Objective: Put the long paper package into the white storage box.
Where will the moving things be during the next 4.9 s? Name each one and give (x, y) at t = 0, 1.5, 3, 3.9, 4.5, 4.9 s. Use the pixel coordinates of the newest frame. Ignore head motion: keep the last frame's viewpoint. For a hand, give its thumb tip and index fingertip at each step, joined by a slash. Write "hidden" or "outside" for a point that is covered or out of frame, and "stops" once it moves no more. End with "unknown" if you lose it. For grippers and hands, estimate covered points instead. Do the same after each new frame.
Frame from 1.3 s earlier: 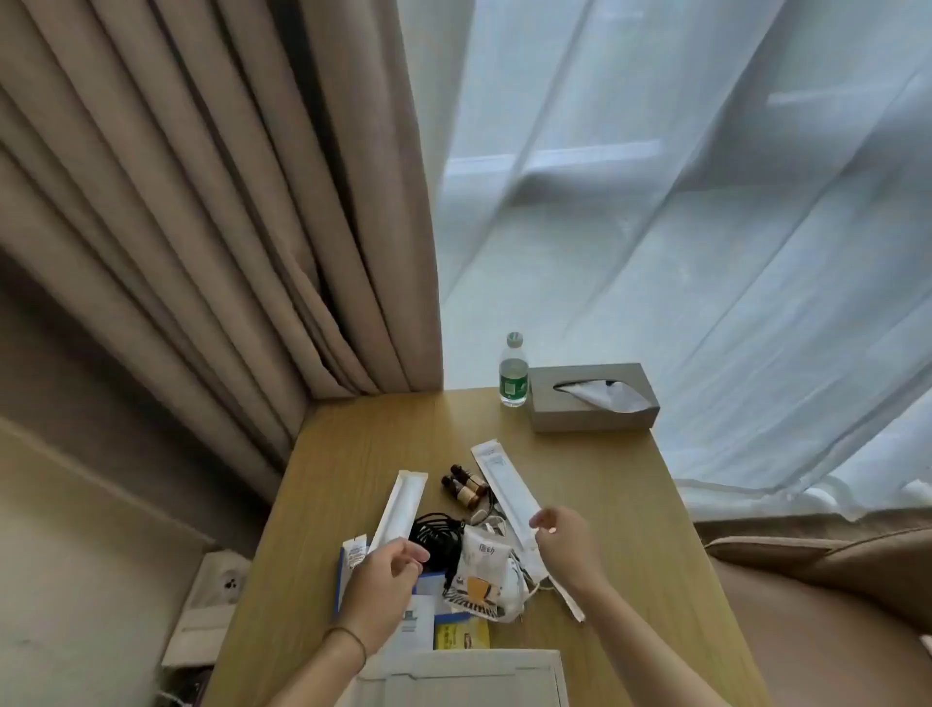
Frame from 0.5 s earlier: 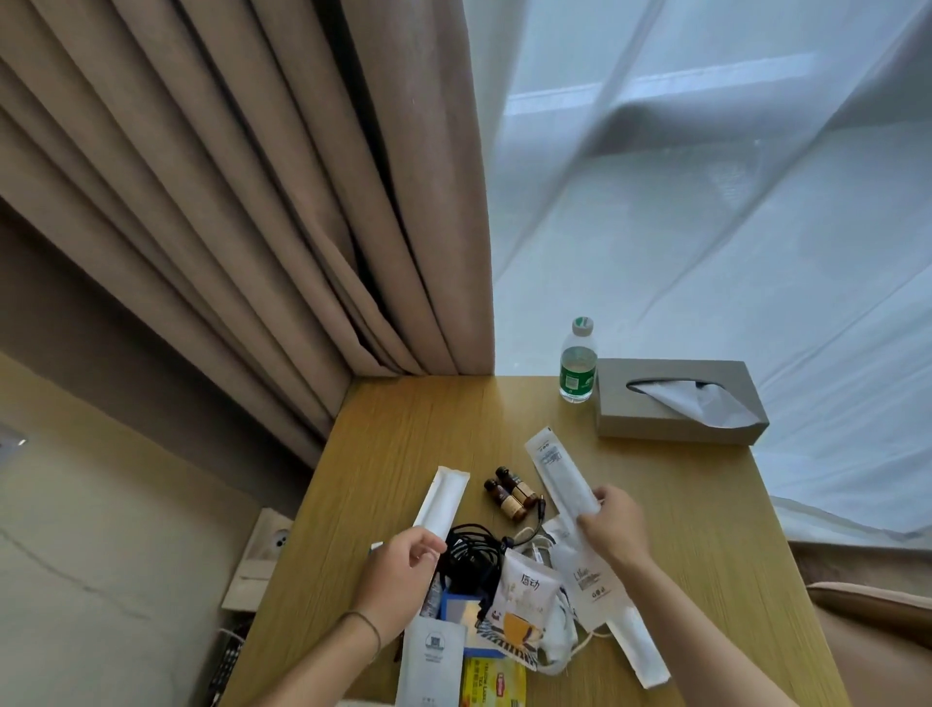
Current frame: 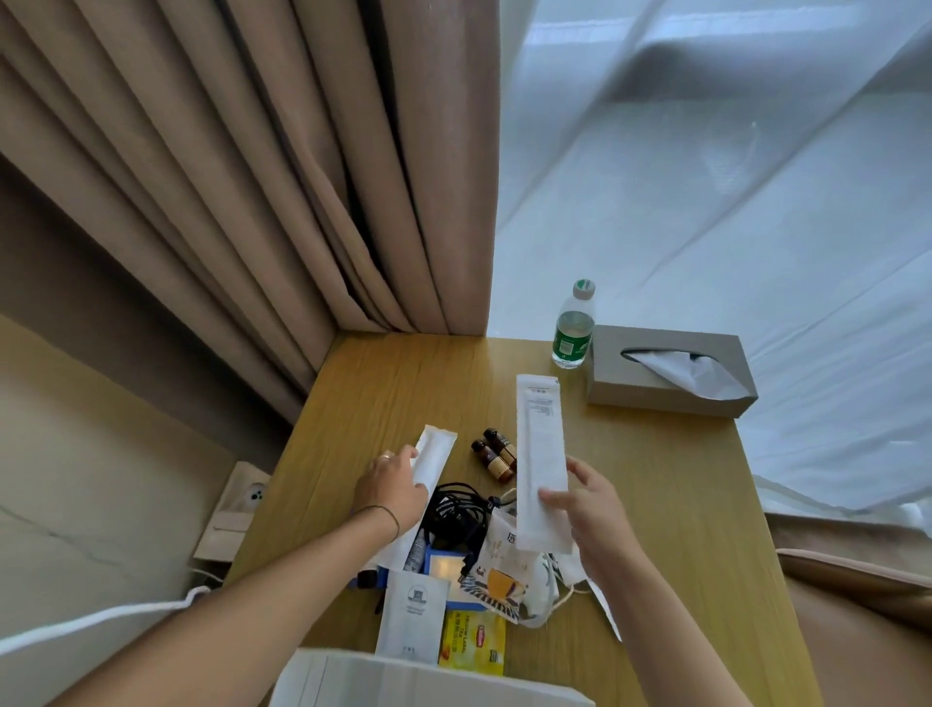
long white paper package: (542, 462) (459, 664) hidden outside stops
long white paper package: (415, 493) (293, 516) outside outside outside outside
left hand: (414, 481)/(414, 454) (281, 485)/(281, 473) outside outside outside outside
right hand: (537, 496)/(546, 459) outside/(422, 688) outside outside outside (606, 619)/(591, 596)

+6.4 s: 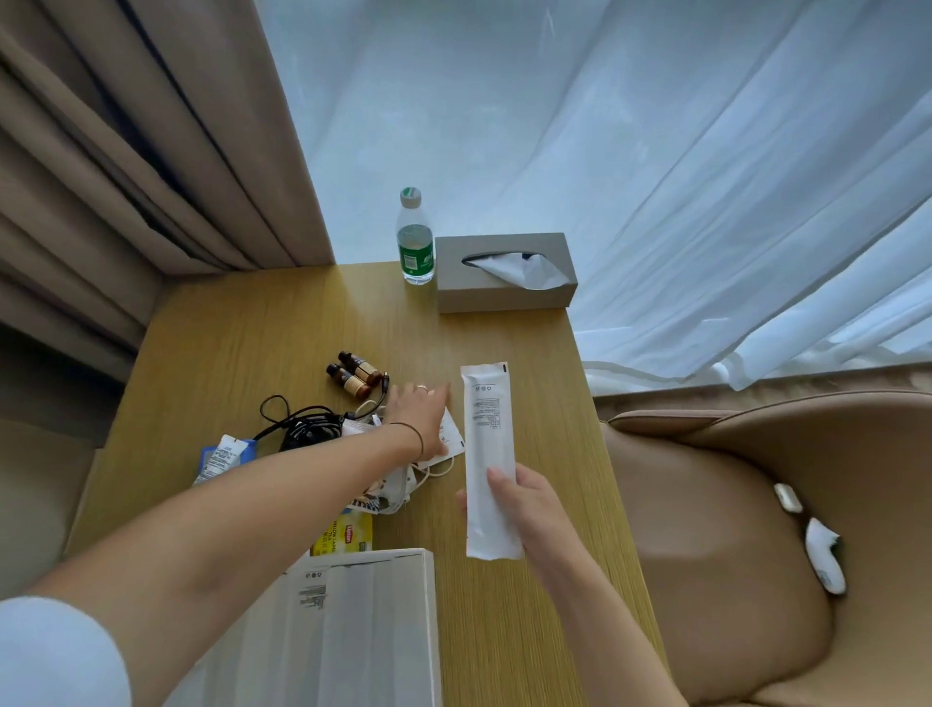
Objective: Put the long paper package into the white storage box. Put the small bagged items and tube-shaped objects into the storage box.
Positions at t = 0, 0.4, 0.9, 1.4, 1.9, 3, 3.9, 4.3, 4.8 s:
long white paper package: (491, 461) (487, 473) (445, 536) (363, 626) (338, 649) (381, 666) stops
small white sachet: (441, 434) (439, 422) (394, 444) (241, 556) (179, 635) (208, 665) outside outside outside
left hand: (447, 452)/(443, 389) (445, 423)/(441, 403) (408, 440)/(400, 428) (222, 550)/(209, 541) (160, 632)/(141, 623) (184, 665)/(157, 661) outside/(336, 681) (317, 700)/(354, 646) (283, 652)/(308, 619)
right hand: (490, 467)/(471, 478) (480, 486)/(478, 458) (430, 496)/(406, 519) (350, 592)/(334, 575) (329, 652)/(347, 694) (371, 655)/(370, 652) (354, 635)/(361, 646) (348, 636)/(355, 651) (311, 533)/(326, 543)

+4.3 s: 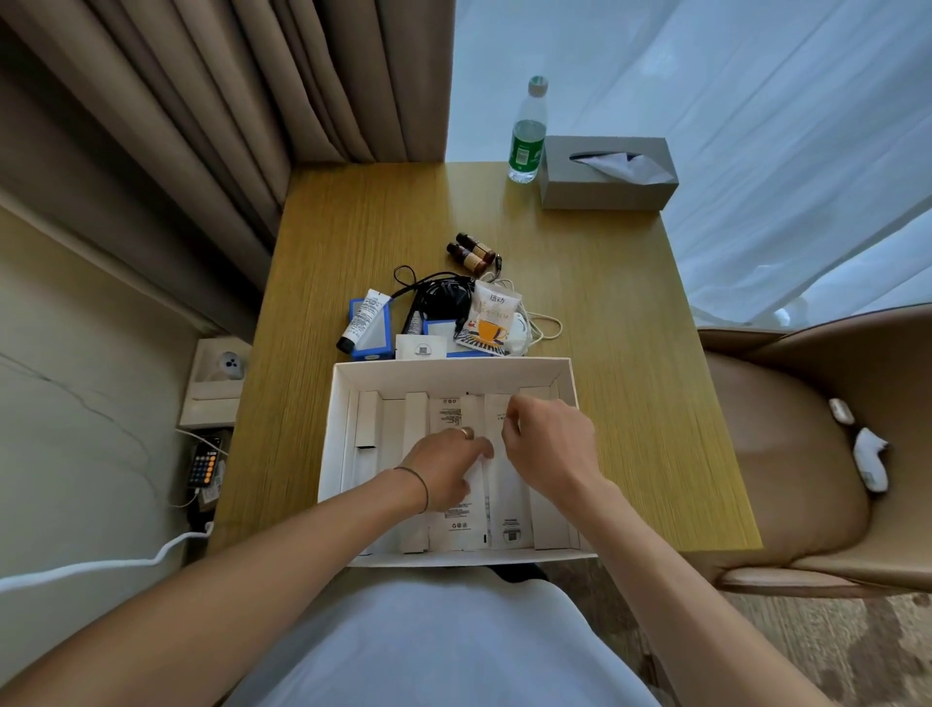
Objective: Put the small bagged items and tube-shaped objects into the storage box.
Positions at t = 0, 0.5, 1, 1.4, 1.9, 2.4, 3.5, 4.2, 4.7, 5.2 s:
packet with orange cup picture: (489, 318) (489, 318) (488, 322) (483, 306) (471, 286) (465, 333) (451, 427) stops
white tube with black cap: (363, 321) (363, 321) (363, 321) (363, 321) (366, 314) (371, 311) (358, 335) (440, 426) (501, 494) (520, 500)
left hand: (465, 481)/(490, 449) (476, 408)/(492, 389) (413, 327)/(428, 319) (370, 318)/(385, 313) (351, 316)/(359, 309) (365, 320)/(355, 311) (365, 344)/(352, 330) (453, 423)/(442, 409) (518, 499)/(494, 493) (517, 487)/(505, 504)
right hand: (513, 414)/(516, 428) (494, 327)/(500, 341) (496, 313)/(491, 272) (491, 306)/(488, 284) (468, 298)/(472, 275) (459, 340)/(461, 336) (449, 429)/(452, 419) (489, 389)/(489, 383) (513, 400)/(496, 395) (533, 403)/(517, 397)

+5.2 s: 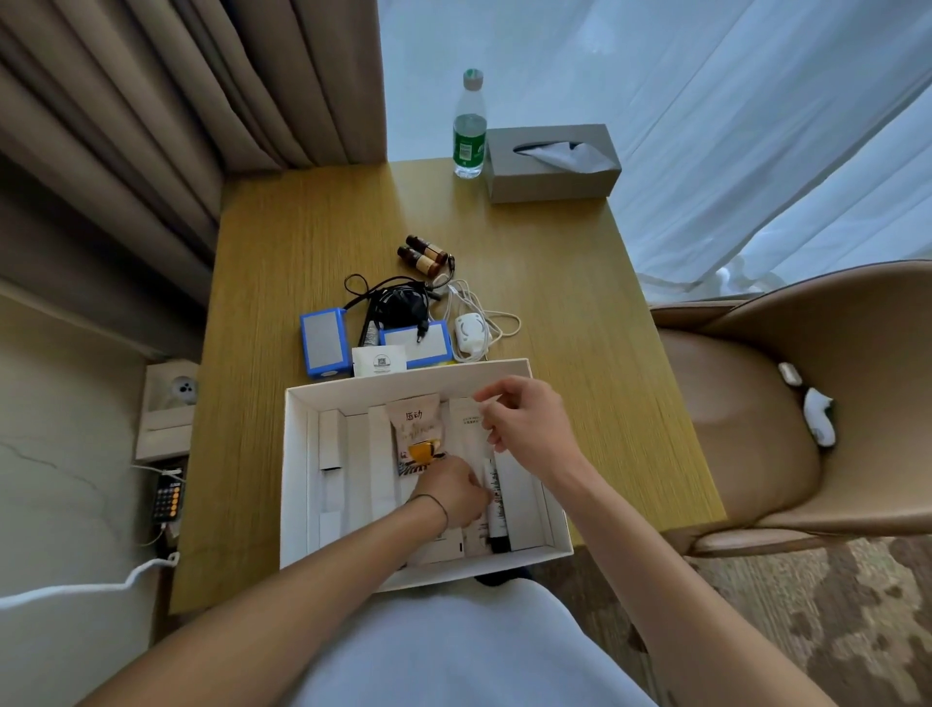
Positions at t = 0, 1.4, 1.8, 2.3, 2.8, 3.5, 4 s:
white sachet with logo: (379, 361) (378, 368) (427, 305) (506, 315) (509, 328) (533, 346) (527, 341)
yellow tea bag: (427, 372) (427, 372) (427, 372) (433, 378) (439, 383) (479, 367) (474, 322)
left hand: (489, 491)/(479, 509) (305, 343)/(319, 343) (373, 319)/(387, 321) (414, 364)/(455, 357) (412, 367)/(448, 369) (446, 360)/(464, 350) (472, 324)/(468, 331)
right hand: (495, 409)/(479, 404) (376, 348)/(375, 346) (443, 285)/(446, 283) (527, 307)/(540, 281) (523, 322)/(542, 293) (543, 341)/(560, 313) (545, 328)/(547, 321)

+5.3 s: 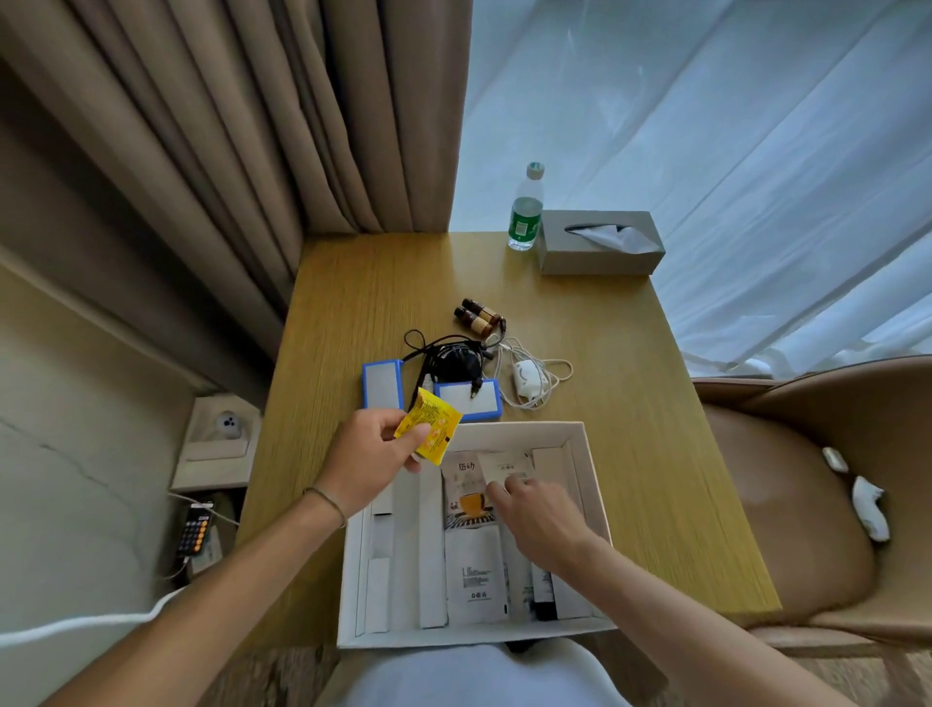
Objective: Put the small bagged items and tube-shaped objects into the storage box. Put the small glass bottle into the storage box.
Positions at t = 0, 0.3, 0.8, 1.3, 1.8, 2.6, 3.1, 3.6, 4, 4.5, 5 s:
yellow tea bag: (428, 426) (441, 481) (471, 549) (499, 588) (487, 585) stops
small amber glass bottle: (482, 313) (482, 313) (482, 313) (482, 313) (482, 313) (482, 313) (476, 307) (500, 305) (530, 327) (532, 323) (537, 333)
small amber glass bottle: (473, 322) (473, 322) (473, 322) (473, 322) (473, 322) (473, 322) (473, 322) (473, 325) (476, 314) (478, 300) (482, 328)
left hand: (423, 424)/(426, 441) (437, 477)/(438, 482) (467, 537)/(475, 528) (476, 564)/(497, 546) (493, 484)/(503, 483) (465, 358)/(478, 352) (448, 329)/(459, 326) (459, 314)/(467, 305) (496, 307)/(482, 311) (487, 300)/(486, 285) (494, 313)/(486, 285)
right hand: (515, 511)/(498, 489) (533, 517)/(517, 512) (527, 480)/(519, 479) (531, 477)/(521, 476) (524, 438)/(512, 440) (514, 303)/(501, 305) (484, 307)/(484, 303) (498, 301)/(503, 289) (530, 321)/(535, 306) (533, 318)/(539, 296) (533, 309)/(521, 314)

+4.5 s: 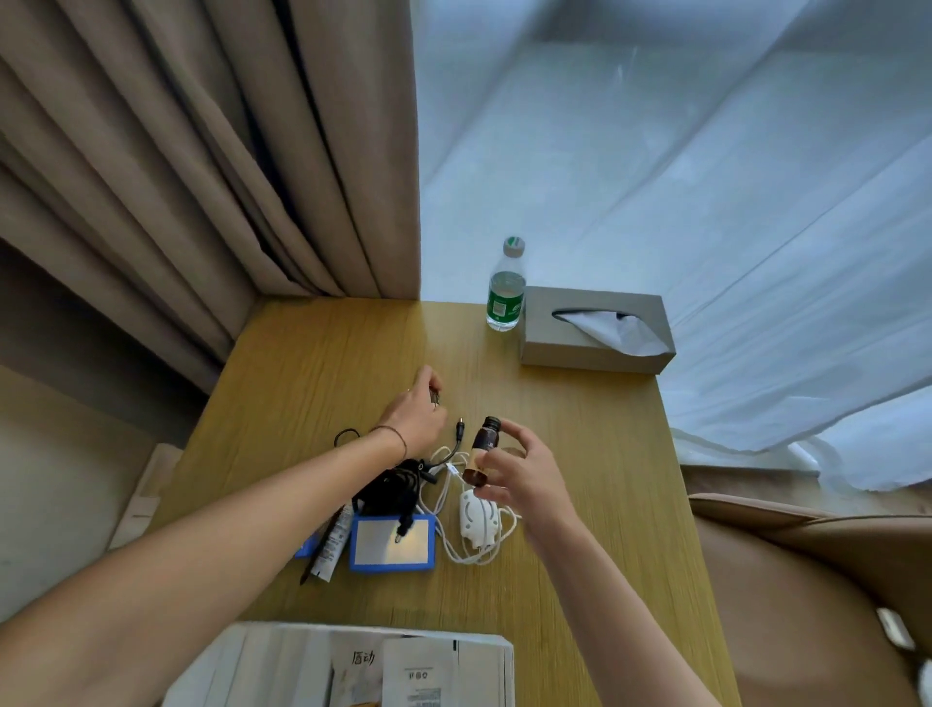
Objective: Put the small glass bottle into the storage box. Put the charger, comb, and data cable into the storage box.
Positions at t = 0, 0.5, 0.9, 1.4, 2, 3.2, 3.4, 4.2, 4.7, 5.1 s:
small amber glass bottle: (482, 450) (459, 501) (432, 653) outside outside outside stops
small amber glass bottle: (434, 396) (401, 469) (362, 629) outside outside outside stops
white charger: (479, 518) (479, 518) (479, 518) (479, 518) (479, 518) (479, 518) (479, 518) (480, 519) (481, 521) (422, 506)
left hand: (435, 407)/(437, 387) (397, 474)/(394, 429) (346, 655)/(355, 595) outside outside outside (345, 686)/(372, 669) (466, 522)/(482, 492) (487, 554)/(482, 498) (443, 541)/(411, 508)
right hand: (474, 456)/(491, 419) (442, 485)/(431, 482) (402, 664)/(391, 667) outside outside outside (451, 646)/(428, 638) (544, 564)/(520, 563) (550, 577)/(527, 574) (509, 555)/(484, 555)

